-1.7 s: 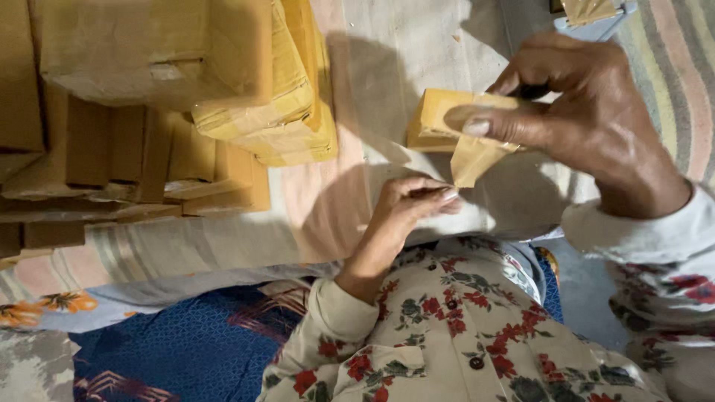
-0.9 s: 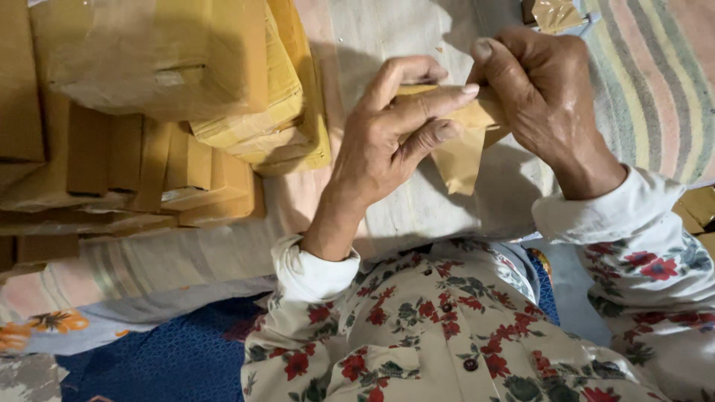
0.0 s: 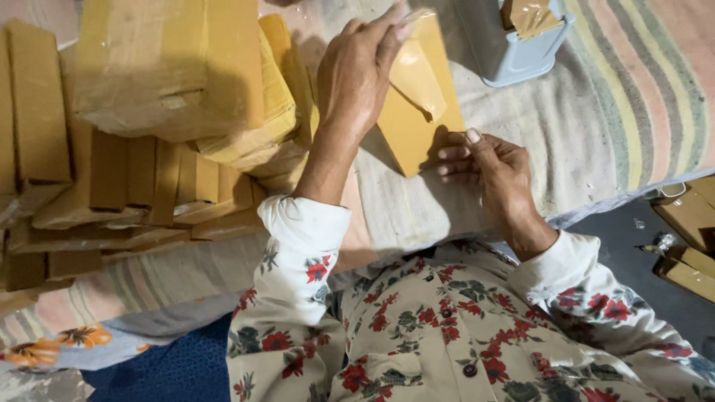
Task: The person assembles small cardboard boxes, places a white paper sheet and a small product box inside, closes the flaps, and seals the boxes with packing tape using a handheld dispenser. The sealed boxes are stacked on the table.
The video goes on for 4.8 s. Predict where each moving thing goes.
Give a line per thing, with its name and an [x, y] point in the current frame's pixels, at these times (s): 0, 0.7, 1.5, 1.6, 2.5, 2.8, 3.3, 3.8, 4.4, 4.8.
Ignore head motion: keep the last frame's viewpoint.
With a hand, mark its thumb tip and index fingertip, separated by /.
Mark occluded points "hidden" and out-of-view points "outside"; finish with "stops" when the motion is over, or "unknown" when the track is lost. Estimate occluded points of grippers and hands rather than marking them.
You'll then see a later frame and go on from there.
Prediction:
small flat cardboard box with tape: [416, 98] [418, 100] [414, 103] [412, 104] [419, 102] [420, 104] [413, 103] [408, 110] [411, 110] [415, 114]
left hand: [404, 32]/[398, 6] [397, 42]/[383, 17] [394, 46]/[379, 19] [392, 46]/[380, 20] [426, 69]/[374, 61] [425, 76]/[371, 69] [418, 84]/[365, 69] [385, 49]/[360, 81] [420, 91]/[362, 90] [417, 97]/[365, 77]
right hand: [476, 135]/[455, 143] [449, 115]/[452, 127] [447, 109]/[454, 94] [444, 86]/[447, 85] [433, 98]/[438, 106] [429, 97]/[436, 109] [425, 102]/[432, 120] [420, 106]/[426, 126] [427, 107]/[440, 129] [428, 111]/[440, 132]

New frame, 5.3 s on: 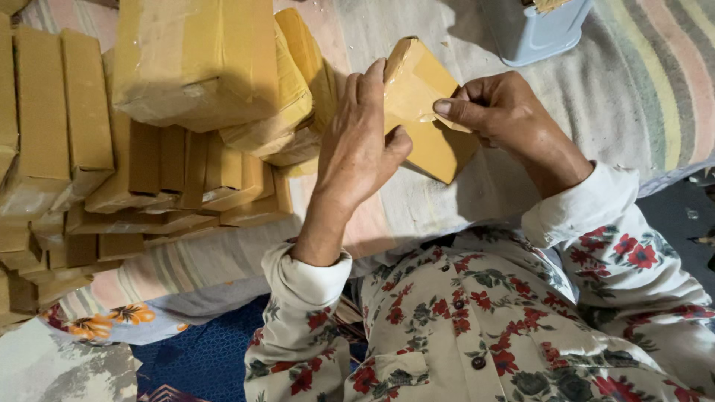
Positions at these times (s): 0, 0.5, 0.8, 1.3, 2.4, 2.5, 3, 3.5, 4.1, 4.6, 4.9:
small flat cardboard box with tape: [422, 112] [426, 110] [424, 105] [425, 108] [459, 82] [463, 76] [457, 82] [449, 82] [454, 88] [455, 83] [451, 77]
left hand: [404, 123]/[374, 60] [416, 98]/[388, 60] [440, 142]/[432, 82] [428, 106]/[429, 86] [464, 104]/[470, 98] [466, 106]/[470, 102] [466, 116]/[466, 123] [462, 113]/[463, 108] [461, 119]/[457, 115] [458, 120]/[452, 112] [447, 111]/[443, 100]
right hand: [441, 108]/[452, 126] [443, 109]/[461, 129] [444, 106]/[459, 128] [501, 83]/[486, 124] [502, 96]/[470, 63] [486, 101]/[463, 62] [451, 105]/[446, 69] [450, 102]/[448, 78] [445, 110]/[447, 86] [509, 72]/[457, 59] [507, 77]/[461, 53]

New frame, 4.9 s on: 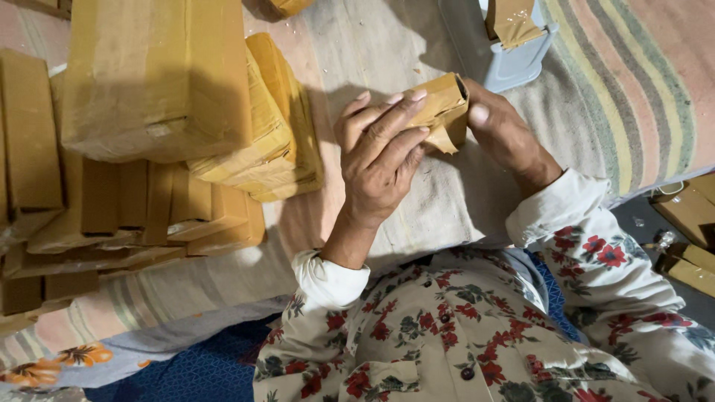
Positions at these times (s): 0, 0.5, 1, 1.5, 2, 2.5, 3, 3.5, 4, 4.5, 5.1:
left hand: [427, 144]/[423, 134] [421, 134]/[427, 131] [423, 135]/[427, 123] [424, 129]/[410, 130] [420, 141]/[418, 130] [416, 137]/[410, 129] [418, 142]/[416, 130] [418, 134]/[401, 141] [424, 131]/[410, 137] [423, 130]/[411, 132] [416, 136]/[395, 81]
right hand: [481, 114]/[436, 89] [464, 139]/[436, 101] [437, 125]/[435, 86] [438, 129]/[450, 115] [439, 127]/[460, 116] [429, 139]/[443, 121] [437, 118]/[444, 107] [425, 138]/[438, 116] [427, 119]/[446, 113] [429, 117]/[442, 115] [423, 127]/[442, 86]

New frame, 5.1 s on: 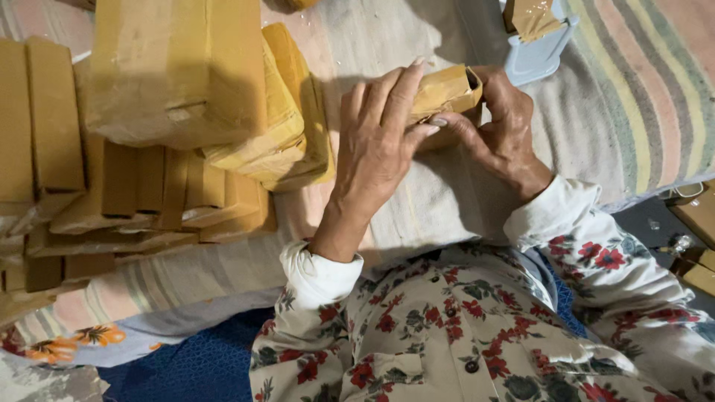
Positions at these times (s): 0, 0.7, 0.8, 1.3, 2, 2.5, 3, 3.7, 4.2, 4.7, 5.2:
small flat cardboard box with tape: [438, 103] [437, 127] [435, 131] [441, 133] [419, 117] [417, 113] [424, 109] [415, 108] [414, 109] [415, 105] [440, 131]
left hand: [431, 128]/[413, 70] [375, 136]/[363, 114] [385, 141]/[376, 125] [382, 134]/[382, 126] [373, 111]/[365, 101] [391, 103]/[359, 89] [395, 97]/[388, 89] [419, 149]/[403, 96] [415, 153]/[398, 101] [382, 135]/[386, 98] [427, 178]/[363, 127]
right hand: [439, 119]/[459, 78] [429, 189]/[404, 152] [443, 168]/[427, 136] [502, 107]/[506, 109] [470, 87]/[484, 62] [413, 95]/[465, 56] [398, 88]/[411, 81] [422, 148]/[427, 88] [427, 143]/[427, 88] [430, 123]/[438, 80] [487, 154]/[479, 123]

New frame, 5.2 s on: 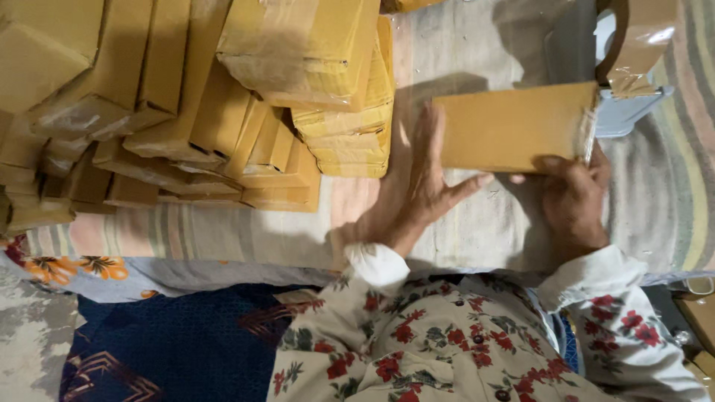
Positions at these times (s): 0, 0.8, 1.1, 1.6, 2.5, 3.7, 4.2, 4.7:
small flat cardboard box with tape: [512, 128] [435, 179] [300, 193] outside hidden hidden hidden hidden
stack of taped yellow cardboard boxes: [315, 69] [315, 69] [315, 69] [315, 69] [310, 61] [484, 76] [481, 76] [477, 76]
left hand: [485, 171]/[437, 109] [363, 285]/[301, 208] [305, 273]/[289, 249] [77, 194]/[71, 186] [307, 169]/[316, 145] [373, 162]/[384, 144] [374, 158]/[386, 136] [374, 153]/[386, 131]
right hand: [553, 159]/[551, 129] [514, 221]/[487, 200] [408, 266]/[393, 223] [445, 235]/[426, 220] outside/[351, 9] [557, 94]/[531, 75] [552, 105]/[522, 86] [555, 103]/[522, 85]

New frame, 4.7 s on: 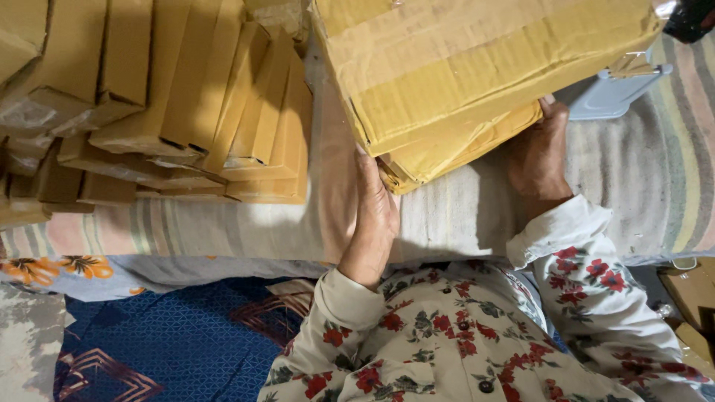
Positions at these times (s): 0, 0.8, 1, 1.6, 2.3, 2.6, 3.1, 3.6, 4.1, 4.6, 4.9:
stack of taped yellow cardboard boxes: [471, 69] [476, 67] [477, 68] [478, 74] [467, 78] [439, 93] [342, 124] [283, 132] [230, 101] [252, 99] [254, 81]
left hand: [360, 153]/[373, 125] [364, 148]/[378, 125] [363, 147]/[377, 125] [365, 151]/[376, 123] [361, 154]/[368, 127] [348, 181]/[342, 153] [296, 217]/[302, 185] [337, 231]/[342, 210] [305, 174]/[206, 129] [332, 150]/[227, 104] [318, 150]/[228, 109]
right hand: [556, 97]/[521, 76] [562, 98]/[521, 75] [563, 101]/[520, 76] [557, 100]/[524, 79] [548, 101]/[520, 76] [520, 86]/[486, 64] [430, 55]/[406, 37] [355, 8]/outside [411, 68]/[410, 34] [400, 82]/[397, 56] [359, 119]/[360, 62]

